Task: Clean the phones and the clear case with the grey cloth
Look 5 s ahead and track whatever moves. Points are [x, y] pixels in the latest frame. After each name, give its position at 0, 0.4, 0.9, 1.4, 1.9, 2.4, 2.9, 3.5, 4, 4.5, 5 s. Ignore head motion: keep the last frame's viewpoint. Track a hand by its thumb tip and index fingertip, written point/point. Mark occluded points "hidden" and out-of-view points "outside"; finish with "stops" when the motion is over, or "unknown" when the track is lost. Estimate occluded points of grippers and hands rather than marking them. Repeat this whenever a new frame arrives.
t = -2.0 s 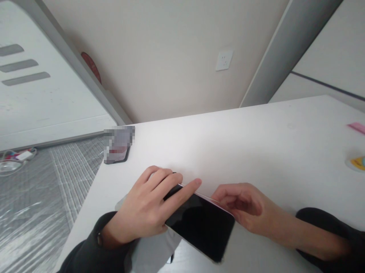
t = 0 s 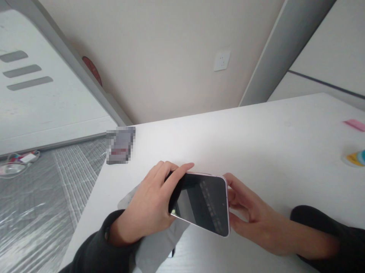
lilac smartphone: [197, 202] [198, 220] [139, 172] [169, 182] [165, 179] [141, 165] [139, 162] [147, 165] [157, 171] [162, 167] [164, 164]
clear phone case: [198, 202] [200, 217] [207, 171] [256, 183] [250, 180] stops
grey cleaning cloth: [155, 235] [155, 235] [155, 235] [155, 235] [155, 235] [126, 269] [145, 231] [209, 251] [124, 216] [126, 210] [128, 227]
left hand: [177, 202]/[193, 166] [198, 234]/[199, 176] [157, 177]/[169, 167] [184, 191]/[189, 167] [165, 162]/[185, 163] [144, 158]/[159, 146] [114, 149]/[152, 142] [124, 152]/[158, 146] [145, 168]/[170, 148] [158, 162]/[174, 148] [154, 163]/[171, 146]
right hand: [214, 218]/[214, 204] [218, 233]/[214, 214] [231, 160]/[224, 164] [239, 149]/[237, 155] [241, 147]/[238, 145] [169, 248]/[163, 256] [151, 250]/[136, 229] [259, 200]/[193, 179] [146, 233]/[136, 189] [153, 222]/[128, 197] [147, 241]/[128, 203]

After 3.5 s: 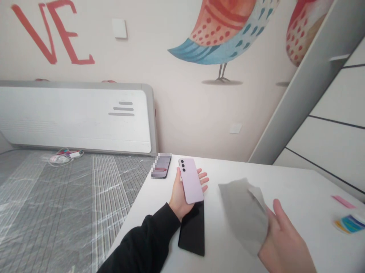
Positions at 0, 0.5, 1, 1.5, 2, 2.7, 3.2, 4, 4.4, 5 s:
lilac smartphone: [191, 180] [198, 186] [200, 185] [201, 183] [207, 197] [220, 187] [217, 193] [212, 189] [206, 186] [208, 188]
grey cleaning cloth: [244, 212] [197, 198] [197, 195] [194, 207] [204, 200] [218, 196] [216, 195] [208, 191] [200, 185] [198, 180]
left hand: [179, 168]/[201, 170] [196, 180]/[207, 174] [200, 180]/[209, 175] [198, 180]/[205, 174] [211, 188]/[219, 188] [204, 179]/[200, 170] [209, 181]/[224, 186] [214, 185]/[214, 183] [202, 176]/[205, 175] [207, 181]/[206, 178]
right hand: [265, 201]/[230, 191] [190, 224]/[192, 190] [196, 217]/[191, 192] [189, 232]/[191, 194] [205, 203]/[214, 176] [221, 178]/[213, 180] [217, 184]/[215, 177] [231, 178]/[225, 176] [219, 189]/[216, 187] [220, 185]/[218, 187]

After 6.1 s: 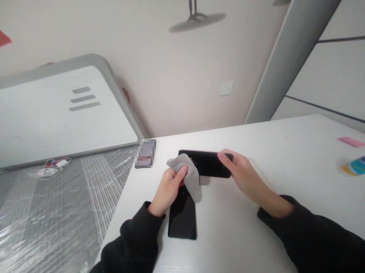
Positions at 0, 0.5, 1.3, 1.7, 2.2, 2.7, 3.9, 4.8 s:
lilac smartphone: [205, 164] [204, 163] [203, 167] [203, 168] [204, 171] [207, 168] [205, 167] [206, 172]
left hand: [189, 165]/[192, 169] [189, 165]/[187, 168] [188, 166]/[189, 175] [189, 169]/[186, 176] [192, 174]/[189, 171] [196, 174]/[193, 171] [188, 166]/[186, 168] [195, 178]/[192, 176]
right hand: [216, 151]/[218, 164] [216, 152]/[210, 160] [209, 162]/[208, 160] [210, 164]/[210, 163] [210, 166]/[203, 162] [214, 158]/[209, 158] [210, 160]/[209, 159] [209, 163]/[213, 167]

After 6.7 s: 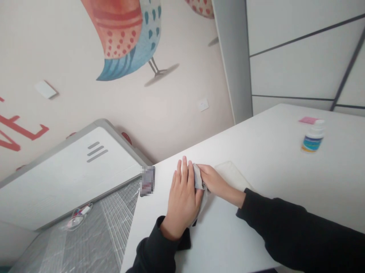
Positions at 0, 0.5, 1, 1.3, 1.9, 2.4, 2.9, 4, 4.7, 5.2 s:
lilac smartphone: [197, 190] [193, 188] [188, 187] [186, 187] [191, 177] [188, 178] [189, 175] [192, 184] [200, 170] [201, 176]
grey cleaning cloth: [197, 184] [199, 187] [195, 173] [191, 179] [196, 174] [200, 181] [199, 187] [194, 177] [206, 171] [203, 172]
left hand: [194, 190]/[193, 164] [192, 195]/[195, 168] [202, 181]/[201, 157] [201, 195]/[203, 166] [203, 179]/[189, 157] [201, 183]/[194, 159] [200, 193]/[194, 167] [195, 170]/[186, 153] [209, 170]/[204, 151] [209, 172]/[203, 154]
right hand: [190, 166]/[191, 177] [191, 162]/[188, 173] [198, 153]/[183, 158] [197, 153]/[180, 171] [203, 152]/[179, 164] [200, 153]/[178, 163] [202, 150]/[177, 162] [198, 156]/[179, 164] [208, 146]/[191, 148] [208, 148]/[191, 150]

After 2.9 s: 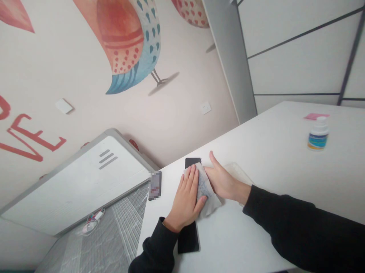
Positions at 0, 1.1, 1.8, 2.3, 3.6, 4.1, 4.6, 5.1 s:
lilac smartphone: [194, 178] [197, 186] [204, 173] [205, 178] [202, 183] [201, 181] [204, 184] [205, 187]
grey cleaning cloth: [204, 190] [199, 179] [210, 173] [207, 175] [197, 185] [200, 187] [202, 187] [202, 191]
left hand: [205, 195]/[198, 170] [199, 172]/[190, 157] [213, 172]/[207, 154] [213, 174]/[206, 157] [187, 177]/[197, 175] [196, 181]/[203, 186] [200, 184]/[206, 184] [201, 187]/[203, 176]
right hand: [204, 153]/[181, 166] [201, 159]/[183, 168] [211, 149]/[194, 151] [211, 151]/[194, 154] [192, 173]/[192, 171] [195, 175]/[195, 168] [195, 172]/[203, 178] [196, 171]/[197, 173]

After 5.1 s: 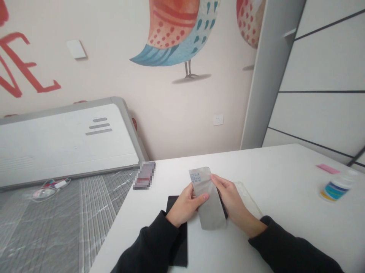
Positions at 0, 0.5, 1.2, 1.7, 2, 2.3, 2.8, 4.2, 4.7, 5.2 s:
lilac smartphone: [212, 196] [206, 194] [205, 199] [201, 181] [201, 182] [196, 179] [195, 174] [200, 177] [199, 176] [199, 173]
grey cleaning cloth: [207, 199] [205, 198] [203, 202] [200, 178] [200, 178] [195, 175] [195, 173] [200, 175] [199, 174] [199, 172]
left hand: [211, 194]/[209, 183] [209, 193]/[209, 184] [208, 196]/[202, 185] [192, 179]/[191, 183] [191, 179]/[189, 188] [190, 177]/[186, 182] [187, 178]/[187, 177] [195, 182]/[190, 177] [192, 181]/[187, 176] [191, 179]/[184, 184]
right hand: [210, 175]/[203, 177] [212, 170]/[196, 181] [203, 182]/[201, 179] [212, 173]/[211, 173] [209, 174]/[209, 172] [205, 179]/[207, 182] unknown

